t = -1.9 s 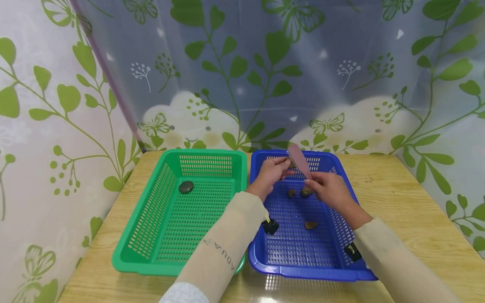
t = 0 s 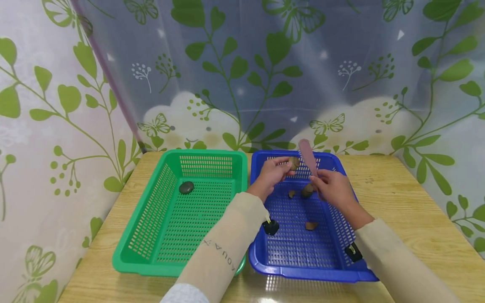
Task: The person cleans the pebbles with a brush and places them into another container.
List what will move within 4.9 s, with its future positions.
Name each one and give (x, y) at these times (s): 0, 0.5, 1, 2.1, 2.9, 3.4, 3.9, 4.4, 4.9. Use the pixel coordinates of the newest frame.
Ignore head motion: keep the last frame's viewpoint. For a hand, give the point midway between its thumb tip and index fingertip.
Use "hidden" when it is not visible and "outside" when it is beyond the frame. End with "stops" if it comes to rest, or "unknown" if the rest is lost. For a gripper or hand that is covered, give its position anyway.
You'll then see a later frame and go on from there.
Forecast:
pink cleaning brush: (308, 158) (301, 162) (305, 164) (301, 166) (301, 162) (303, 166) (308, 165) (301, 162) (305, 163)

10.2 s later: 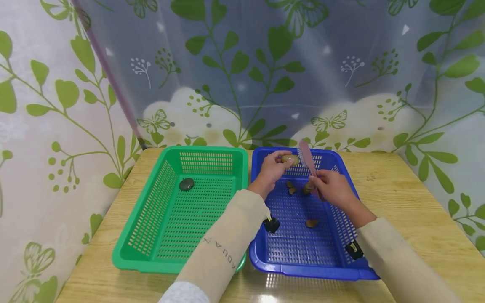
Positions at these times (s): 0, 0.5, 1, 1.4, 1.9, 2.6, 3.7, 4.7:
tan oval pebble: (290, 159) (291, 160) (291, 160) (290, 164) (295, 162) (280, 141) (212, 158) hidden
left hand: (290, 156) (289, 156) (288, 158) (291, 158) (291, 159) (277, 138) (218, 156) (211, 181)
right hand: (307, 177) (302, 178) (305, 174) (301, 176) (308, 176) (311, 173) (310, 176) (315, 171)

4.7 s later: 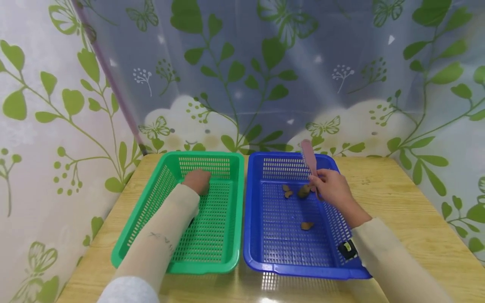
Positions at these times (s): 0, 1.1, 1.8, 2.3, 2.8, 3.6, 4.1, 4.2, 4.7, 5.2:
pink cleaning brush: (310, 158) (315, 153) (314, 154) (312, 154) (311, 155) (306, 155) (301, 159) (301, 159) (296, 163) (290, 167)
dark olive-brown pebble: (304, 192) (304, 192) (304, 192) (306, 191) (309, 191) (291, 176) (289, 174) (289, 173) (287, 171) (281, 169)
left hand: (209, 185) (294, 162) (300, 186) (301, 191) (303, 191) (290, 181) (290, 174) (289, 173) (287, 170) (286, 168)
right hand: (308, 174) (311, 170) (311, 169) (310, 171) (309, 170) (305, 171) (303, 174) (303, 176) (299, 180) (296, 181)

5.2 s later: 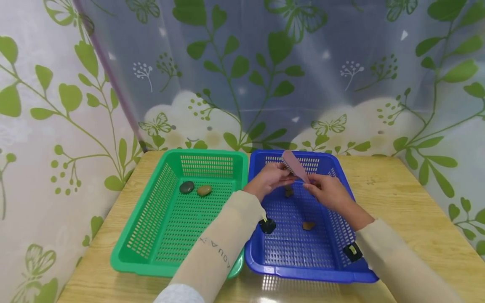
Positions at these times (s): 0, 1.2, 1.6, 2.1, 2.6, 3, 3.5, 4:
pink cleaning brush: (296, 167) (297, 164) (294, 166) (308, 160) (293, 165) (298, 165) (301, 160) (297, 166)

